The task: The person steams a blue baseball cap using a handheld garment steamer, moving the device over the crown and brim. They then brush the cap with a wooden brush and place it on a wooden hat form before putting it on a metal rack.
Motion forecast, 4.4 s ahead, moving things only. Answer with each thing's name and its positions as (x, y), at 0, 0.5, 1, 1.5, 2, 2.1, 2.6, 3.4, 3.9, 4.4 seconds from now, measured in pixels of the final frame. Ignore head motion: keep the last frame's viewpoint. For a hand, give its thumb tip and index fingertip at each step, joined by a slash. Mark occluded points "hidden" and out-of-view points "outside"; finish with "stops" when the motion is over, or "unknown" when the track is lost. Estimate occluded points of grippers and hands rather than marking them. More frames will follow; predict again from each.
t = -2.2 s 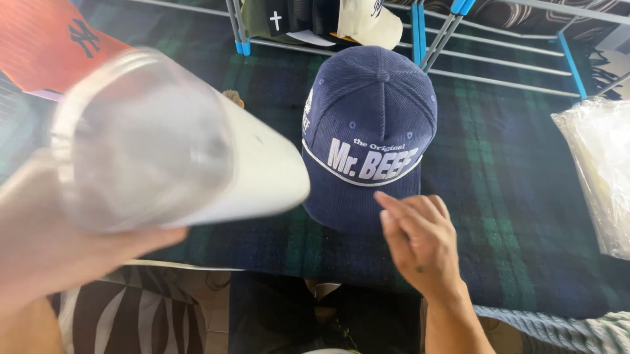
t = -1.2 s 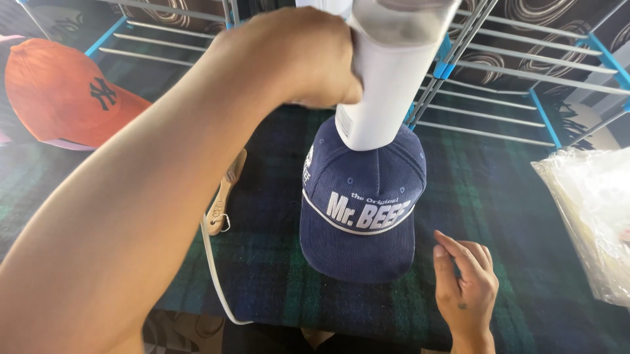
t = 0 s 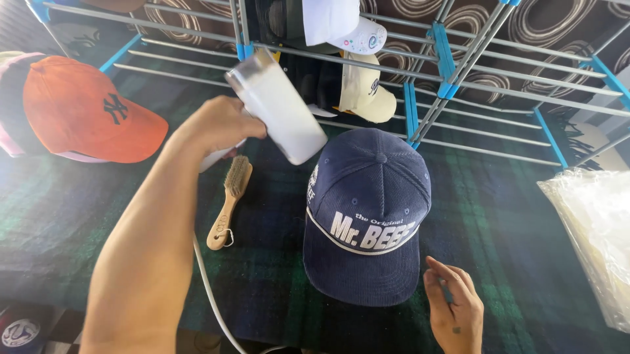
white handheld garment steamer: (279, 110) (387, 85) (294, 99) (263, 170) (263, 171) (259, 184) (264, 186) (536, 126) (429, 88) (414, 101)
left hand: (259, 132)/(253, 131) (342, 108)/(333, 86) (277, 125)/(266, 120) (258, 197)/(255, 194) (262, 207)/(256, 199) (257, 217)/(251, 240) (290, 235)/(272, 194) (380, 286)/(379, 257) (317, 294)/(305, 269) (321, 295)/(310, 270)
right hand: (430, 276)/(428, 260) (423, 274)/(422, 256) (423, 271)/(422, 254) (424, 272)/(422, 254) (424, 272)/(424, 254) (423, 272)/(423, 253) (389, 348)/(384, 288) (539, 188)/(562, 148) (471, 105)/(457, 74) (442, 102)/(450, 125)

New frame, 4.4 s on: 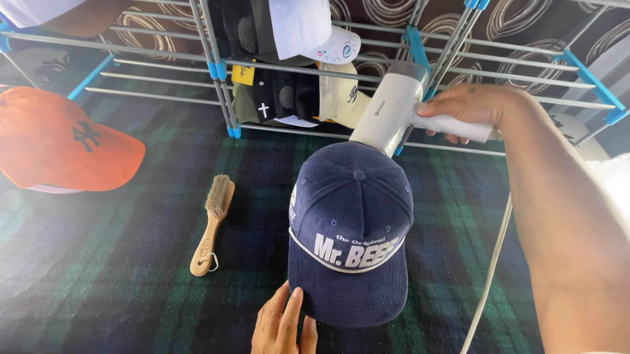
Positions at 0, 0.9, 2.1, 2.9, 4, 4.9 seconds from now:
white handheld garment steamer: (390, 110) (486, 108) (492, 146) (447, 213) (450, 228) (443, 138)
left hand: (310, 315)/(297, 291) (309, 316)/(297, 288) (307, 315)/(297, 291) (305, 315)/(298, 292) (296, 315)/(292, 291) (220, 247)/(201, 244)
right hand: (417, 111)/(427, 132) (511, 139)/(503, 132) (508, 177)/(524, 169) (456, 234)/(446, 246) (457, 254)/(447, 273) (464, 156)/(460, 172)

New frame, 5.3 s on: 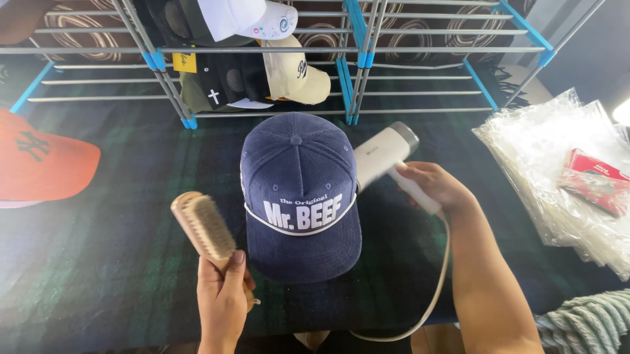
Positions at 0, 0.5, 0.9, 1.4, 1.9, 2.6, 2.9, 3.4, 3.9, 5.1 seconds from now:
white handheld garment steamer: (384, 154) (403, 116) (409, 153) (512, 141) (401, 100) (438, 148) (377, 73) (376, 132) (395, 97) (489, 197)
wooden bristle brush: (213, 241) (212, 176) (288, 110) (365, 192) (350, 261) (227, 248) (237, 257) (248, 252) (241, 177) (354, 247)
left hand: (239, 253)/(238, 257) (197, 222)/(182, 181) (258, 142)/(261, 129) (367, 207)/(368, 223) (323, 289)/(329, 261) (213, 289)/(199, 269) (266, 279)/(227, 257) (264, 268)/(253, 266) (229, 225)/(207, 187) (330, 273)/(338, 257)
right hand: (397, 165)/(399, 186) (425, 157)/(418, 140) (424, 174)/(421, 179) (510, 180)/(502, 177) (422, 141)/(420, 123) (444, 187)/(443, 176) (404, 94)/(400, 88) (390, 135)/(389, 149) (414, 141)/(414, 118) (493, 248)/(500, 235)

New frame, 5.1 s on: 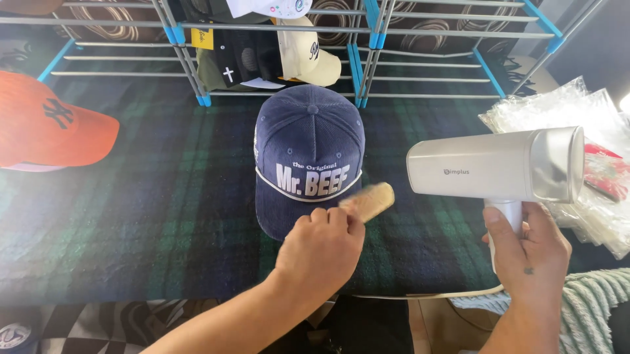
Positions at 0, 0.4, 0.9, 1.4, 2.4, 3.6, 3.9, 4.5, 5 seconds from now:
white handheld garment steamer: (492, 167) (487, 151) (432, 114) (389, 93) (387, 85) (406, 104) (422, 188) (395, 67) (408, 118)
wooden bristle brush: (362, 206) (366, 185) (189, 197) (211, 186) (204, 207) stops
left hand: (339, 231)/(347, 217) (349, 210)/(358, 196) (180, 228)/(185, 220) (205, 198)/(207, 206) (266, 207)/(272, 202) stops
right hand: (493, 213)/(501, 204) (487, 196)/(496, 188) (441, 163)/(451, 155) (404, 144)/(414, 119) (396, 142)/(417, 111) (411, 159)/(432, 131) (417, 227)/(438, 204) (405, 107)/(415, 87) (418, 138)/(413, 146)

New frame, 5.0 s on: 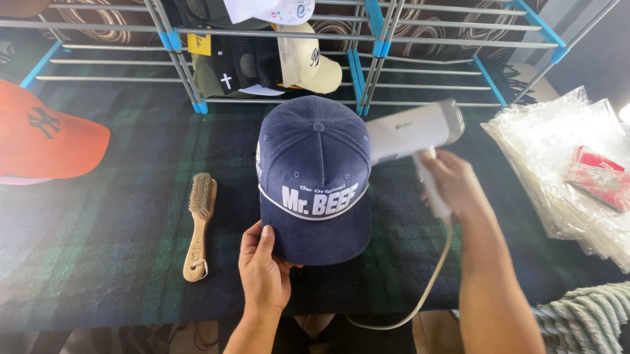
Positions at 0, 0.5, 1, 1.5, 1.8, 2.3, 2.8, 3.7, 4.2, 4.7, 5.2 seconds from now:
white handheld garment steamer: (413, 133) (446, 149) (424, 151) (355, 40) (377, 75) (420, 130) (424, 183) (431, 224) (233, 217) (323, 112) (300, 236)
left hand: (266, 228)/(271, 223) (265, 229)/(270, 223) (266, 228)/(272, 222) (265, 228)/(272, 221) (265, 227)/(272, 221) (265, 227)/(270, 222) (265, 227)/(270, 221) (255, 233)/(265, 225) (311, 284)/(312, 300) (298, 169)/(279, 153) (253, 254)/(254, 235)
right hand: (425, 154)/(418, 160) (450, 183)/(448, 174) (432, 177)/(432, 175) (381, 46)/(389, 47) (401, 80)/(402, 94) (436, 147)/(430, 158) (431, 212)/(427, 211) (442, 282)/(464, 264) (277, 305)/(281, 264) (366, 247)/(353, 245) (362, 237)/(374, 247)

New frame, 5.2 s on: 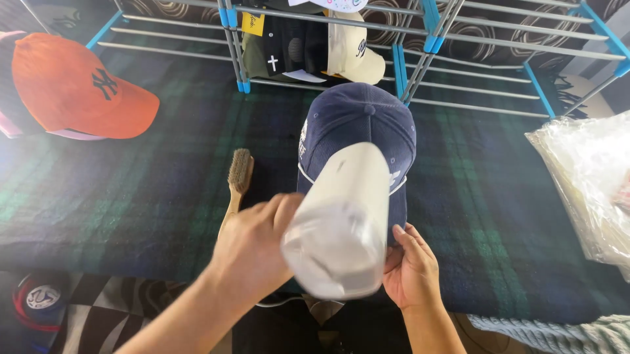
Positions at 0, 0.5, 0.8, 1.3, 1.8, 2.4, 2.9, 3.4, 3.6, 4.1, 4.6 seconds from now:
white handheld garment steamer: (343, 216) (341, 232) (315, 224) (264, 192) (254, 144) (249, 149) (241, 79) (309, 19) (283, 51) (235, 85) (292, 43)
left hand: (295, 227)/(300, 209) (302, 227)/(295, 230) (288, 244)/(279, 221) (283, 219)/(282, 216) (276, 179)/(276, 165) (260, 179)/(263, 193) (246, 130)/(238, 130) (297, 40)/(274, 38) (269, 74)/(258, 84) (232, 114)/(226, 115) (279, 87)/(275, 98)
right hand: (395, 229)/(406, 240) (398, 227)/(410, 236) (400, 227)/(404, 227) (399, 227)/(398, 230) (399, 224)/(399, 228) (398, 225)/(396, 227) (400, 224)/(403, 226) (400, 229)/(397, 225) (401, 230)/(402, 225) (400, 226)/(405, 227) (404, 225)/(402, 221)

